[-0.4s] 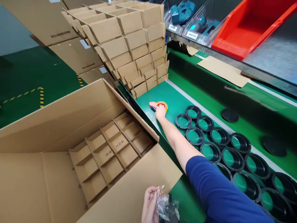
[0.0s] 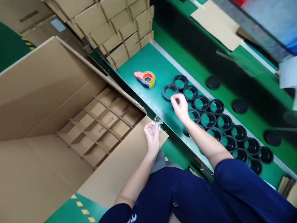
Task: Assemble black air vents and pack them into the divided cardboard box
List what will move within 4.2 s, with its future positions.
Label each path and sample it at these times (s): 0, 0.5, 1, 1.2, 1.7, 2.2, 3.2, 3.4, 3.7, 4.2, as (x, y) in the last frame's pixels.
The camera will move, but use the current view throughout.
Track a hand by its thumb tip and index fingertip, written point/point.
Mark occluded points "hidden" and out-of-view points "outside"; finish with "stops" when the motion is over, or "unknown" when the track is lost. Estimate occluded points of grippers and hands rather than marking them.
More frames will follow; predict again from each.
crumpled clear plastic tape: (157, 125) (218, 142) (241, 188) (243, 202) (237, 199) (222, 182) hidden hidden hidden hidden
left hand: (157, 126)/(152, 123) (220, 146)/(214, 143) (246, 194)/(231, 169) (250, 212)/(243, 194) (238, 203)/(235, 194) (222, 183)/(214, 174) unknown
right hand: (168, 97)/(169, 99) (228, 148)/(222, 139) (251, 198)/(247, 189) (246, 203)/(245, 196) (243, 205)/(239, 195) (226, 193)/(226, 184) unknown

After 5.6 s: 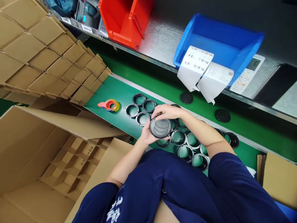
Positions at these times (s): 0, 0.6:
round black louvered vent cover: (161, 126) (152, 130)
left hand: (149, 117)/(164, 120) (142, 134)/(155, 130)
right hand: (153, 120)/(151, 119) (161, 139)/(154, 133)

